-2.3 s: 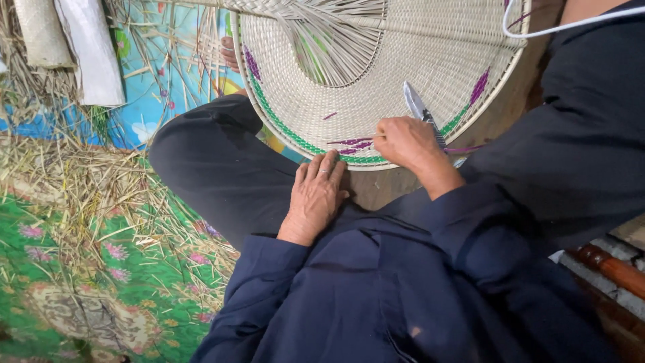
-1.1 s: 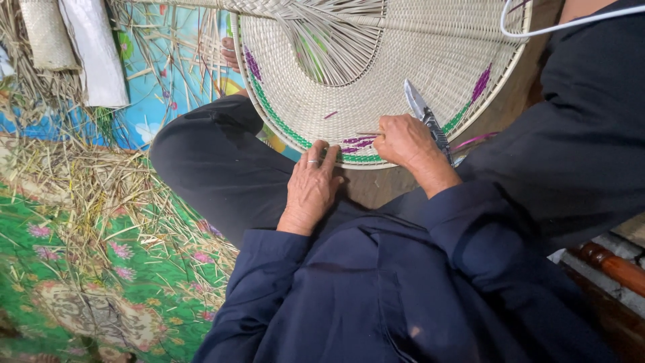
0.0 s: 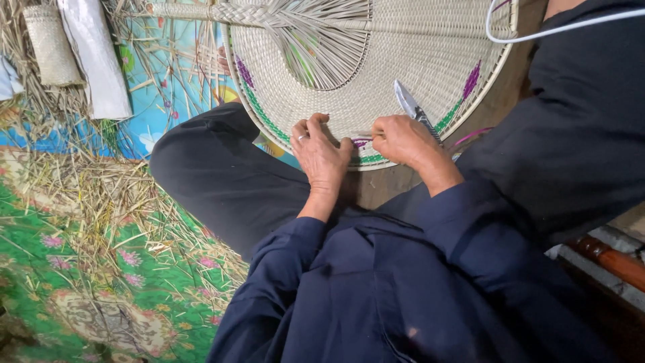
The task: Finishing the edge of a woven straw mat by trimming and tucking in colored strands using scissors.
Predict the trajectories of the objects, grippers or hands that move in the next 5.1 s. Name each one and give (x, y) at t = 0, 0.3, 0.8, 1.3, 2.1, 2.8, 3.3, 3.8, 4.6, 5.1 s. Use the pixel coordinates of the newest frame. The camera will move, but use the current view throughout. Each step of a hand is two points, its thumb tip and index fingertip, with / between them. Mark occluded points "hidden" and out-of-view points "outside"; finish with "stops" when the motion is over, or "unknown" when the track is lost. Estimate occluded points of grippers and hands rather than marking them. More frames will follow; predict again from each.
long purple straw strand: (470, 136) (470, 136) (470, 136) (332, 147) (249, 158) (199, 158) (218, 133) (209, 134) (194, 134) (196, 134)
thin metal weaving needle: (366, 137) (366, 138) (373, 137) (360, 125) (372, 126) (336, 150) (366, 130) (353, 144) (351, 149) (349, 150)
left hand: (347, 144)/(325, 119) (348, 143)/(323, 108) (350, 148)/(330, 111) (310, 171)/(319, 167) unknown
right hand: (379, 137)/(382, 145) (375, 140)/(377, 144) (383, 145)/(382, 144) (355, 136)/(360, 130) (380, 132)/(381, 134) (342, 160)/(342, 160) (370, 137)/(379, 139) (360, 147)/(356, 145) (358, 153)/(355, 151) (356, 153)/(352, 150)

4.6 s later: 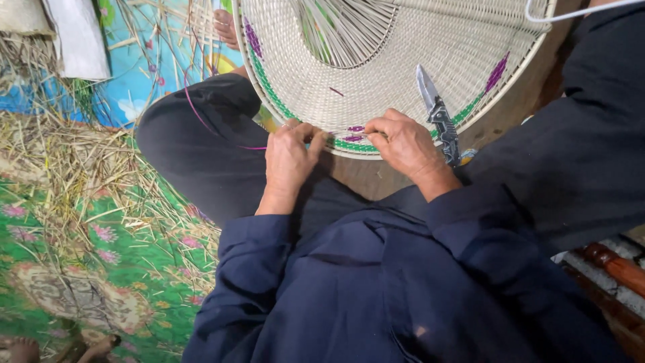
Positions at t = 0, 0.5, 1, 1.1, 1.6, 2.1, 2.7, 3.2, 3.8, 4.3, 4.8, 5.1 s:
long purple straw strand: (192, 105) (194, 104) (195, 103) (195, 103) (202, 102) (204, 102) (203, 100) (203, 99) (205, 99) (204, 99) stops
thin metal weaving needle: (363, 133) (360, 134) (360, 133) (359, 135) (360, 133) (358, 134) (356, 133) (356, 134) (355, 133) (349, 134) stops
right hand: (370, 138)/(367, 135) (368, 138)/(363, 134) (367, 138)/(362, 135) (368, 138)/(363, 137) (369, 136)/(363, 136) (366, 138)/(359, 134) (363, 139)/(360, 134) (363, 136)/(359, 134) (366, 135)/(360, 133) (360, 137)/(355, 134) stops

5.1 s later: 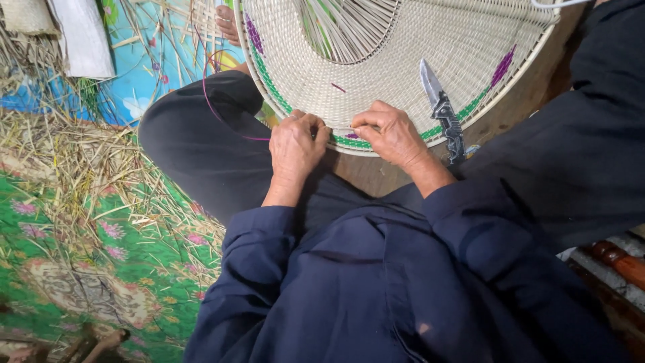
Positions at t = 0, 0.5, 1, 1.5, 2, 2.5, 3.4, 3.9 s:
long purple straw strand: (205, 91) (209, 89) (213, 94) (220, 92) (225, 93) (235, 93) stops
thin metal weaving needle: (349, 129) (349, 129) (352, 125) (354, 125) (348, 130) (365, 127) (369, 126) (370, 125)
left hand: (325, 132)/(318, 136) (330, 136)/(322, 136) (324, 134)/(320, 132) (335, 137)/(330, 129) (337, 135)/(334, 130) (343, 137)/(344, 134) (341, 140)/(332, 139) (337, 140)/(326, 139)
right hand: (356, 133)/(351, 129) (360, 137)/(353, 131) (363, 137)/(357, 126) (359, 135)/(355, 126) (355, 135)/(362, 134) (363, 137)/(367, 133) (367, 132)/(371, 129) (369, 131)/(372, 130)

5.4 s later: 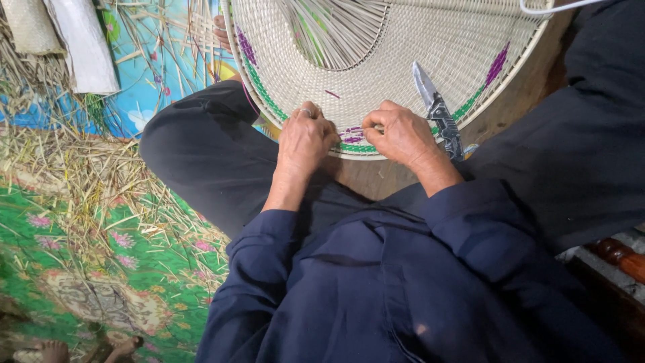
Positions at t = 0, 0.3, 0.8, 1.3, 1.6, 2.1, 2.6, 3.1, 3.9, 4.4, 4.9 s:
long purple straw strand: (249, 99) (248, 98) (250, 99) (251, 97) (250, 99) (342, 130) (338, 131) (342, 128) (398, 129) (410, 131) (417, 134)
thin metal weaving needle: (364, 128) (364, 127) (364, 126) (355, 130) (366, 127) hidden hidden hidden (511, 96) (509, 103) (498, 110)
left hand: (336, 139)/(329, 138) (336, 138)/(332, 138) (341, 134)/(336, 135) (342, 134)/(333, 132) (339, 146)/(331, 125) (328, 143)/(322, 120) (329, 147)/(311, 108) (328, 148)/(312, 109) (322, 145)/(306, 118) (317, 144)/(282, 91) (322, 142)/(295, 90)
right hand: (367, 133)/(368, 133) (367, 132)/(368, 134) (366, 132)/(368, 132) (361, 133)/(368, 135) (375, 131)/(382, 132) (409, 121)/(409, 120) (389, 131)/(392, 132) (378, 129)/(387, 133) (446, 120)/(452, 124) (442, 124)/(449, 128) (430, 129)/(443, 135)

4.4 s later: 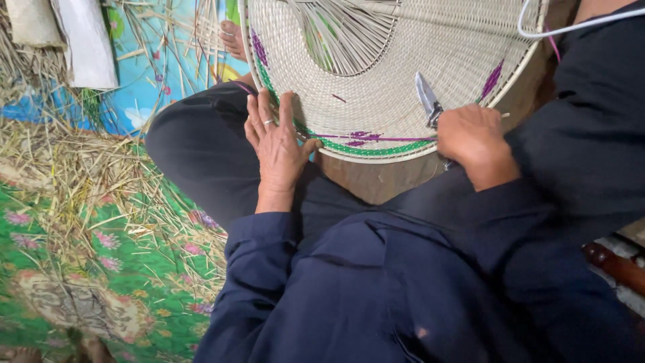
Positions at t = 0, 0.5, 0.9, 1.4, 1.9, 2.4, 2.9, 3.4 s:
long purple straw strand: (408, 139) (415, 142) (531, 87) (534, 100) (534, 106) stops
thin metal weaving needle: (503, 116) (493, 122) (379, 135) (380, 135) stops
left hand: (320, 147)/(289, 94) (325, 146)/(302, 94) (304, 136)/(289, 106) (293, 131)/(282, 103) (295, 129)/(283, 102) (297, 129)/(285, 102) (308, 132)/(296, 102) (346, 137)/(323, 89)
right hand: (440, 133)/(446, 137) (429, 138)/(440, 144) (382, 139)/(388, 145) (389, 136)/(394, 145) (393, 141)/(404, 145) (392, 135)/(396, 144) (395, 136)/(393, 143) (396, 136)/(391, 140)

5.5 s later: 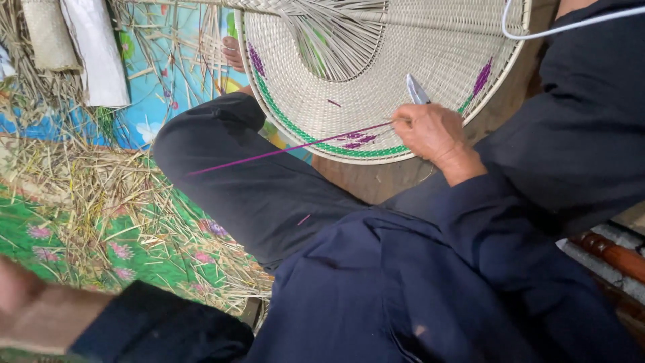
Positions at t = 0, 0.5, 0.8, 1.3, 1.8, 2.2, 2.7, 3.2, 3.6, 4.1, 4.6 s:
long purple straw strand: (252, 157) (200, 134) (204, 119) (203, 120) (201, 118) (203, 115) (203, 111) (202, 111) (203, 112) (203, 116) (201, 117)
thin metal weaving needle: (389, 123) (346, 130) (363, 129) (369, 134) (368, 132) (368, 131) (346, 137) stops
right hand: (398, 123)/(395, 124) (347, 140)/(344, 136) (359, 132)/(369, 130) (366, 136)/(370, 136) (367, 135)/(368, 134) (367, 135)/(367, 135) (354, 141)/(355, 142) (352, 140)/(355, 142) (351, 138)/(355, 142) (352, 141)/(351, 140) (353, 142)/(349, 140)

